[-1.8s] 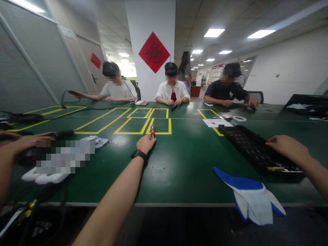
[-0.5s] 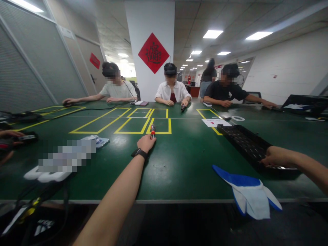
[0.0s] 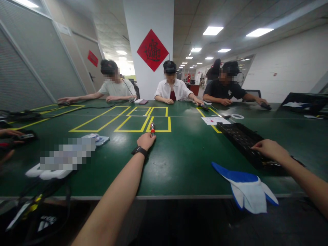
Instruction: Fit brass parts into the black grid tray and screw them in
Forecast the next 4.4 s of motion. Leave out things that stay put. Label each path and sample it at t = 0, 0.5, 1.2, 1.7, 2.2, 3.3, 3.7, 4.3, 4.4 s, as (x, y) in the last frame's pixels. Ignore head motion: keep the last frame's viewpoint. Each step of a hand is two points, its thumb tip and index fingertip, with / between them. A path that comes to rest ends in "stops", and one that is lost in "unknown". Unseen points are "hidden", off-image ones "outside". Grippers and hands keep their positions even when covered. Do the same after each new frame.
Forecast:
black grid tray: (250, 145) (250, 145) (250, 145) (250, 145) (250, 145) (250, 145) (252, 146) (219, 139) (200, 139)
long brass part: (268, 163) (273, 164) (270, 163) (272, 163) (272, 163) (258, 141) (217, 139) (172, 138) (172, 138)
right hand: (255, 148)/(257, 150) (268, 158)/(267, 158) (257, 149)/(256, 148) (274, 160)/(275, 162) (263, 148)/(271, 152) (260, 143)/(259, 144) (262, 140)/(264, 142) (227, 134)/(228, 138) (211, 134)/(211, 138)

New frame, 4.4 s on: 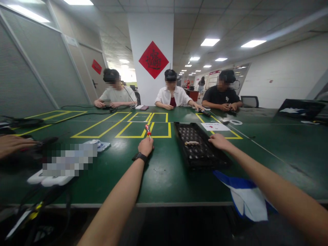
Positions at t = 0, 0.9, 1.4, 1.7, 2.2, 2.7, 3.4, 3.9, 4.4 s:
black grid tray: (199, 145) (176, 145) stops
red and black screwdriver: (148, 132) (171, 120) (191, 136) (192, 138) stops
long brass part: (192, 143) (192, 143) (192, 143) (192, 143) (172, 144) (171, 152) (173, 158) stops
left hand: (152, 139)/(153, 145) (169, 135)/(167, 141) (162, 139)/(161, 134) stops
right hand: (210, 140)/(211, 144) (179, 129)/(180, 129) (191, 137)/(194, 142) (191, 139)/(196, 143) (173, 145)/(173, 143) (173, 152)/(171, 149) (175, 159)/(175, 158) stops

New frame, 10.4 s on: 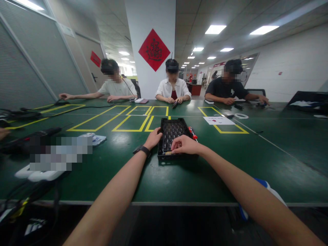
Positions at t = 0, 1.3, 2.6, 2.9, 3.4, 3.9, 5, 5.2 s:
right hand: (173, 154)/(172, 151) (173, 154)/(173, 151) (173, 154)/(173, 151) (174, 155)/(173, 151) (174, 155)/(173, 151) (174, 148)/(174, 147) (166, 150)/(165, 149) (167, 152)/(166, 151)

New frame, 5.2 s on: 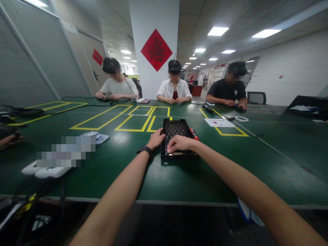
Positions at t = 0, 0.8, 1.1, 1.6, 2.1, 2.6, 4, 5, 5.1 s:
red and black screwdriver: (194, 135) (196, 137) (195, 134) (196, 123) (187, 127) (193, 125) (191, 124) (189, 124) (192, 124)
left hand: (163, 135)/(163, 128) (163, 135)/(164, 129) (163, 135)/(163, 129) (164, 136)/(165, 130) (165, 136)/(165, 130) (180, 145)/(178, 144) (167, 139)/(173, 136) (179, 147)/(176, 145) (178, 145)/(177, 145)
right hand: (169, 153)/(168, 152) (198, 136)/(194, 134) (195, 139)/(197, 139) (195, 117)/(191, 124) (180, 129)/(181, 130) (186, 128)/(185, 128) stops

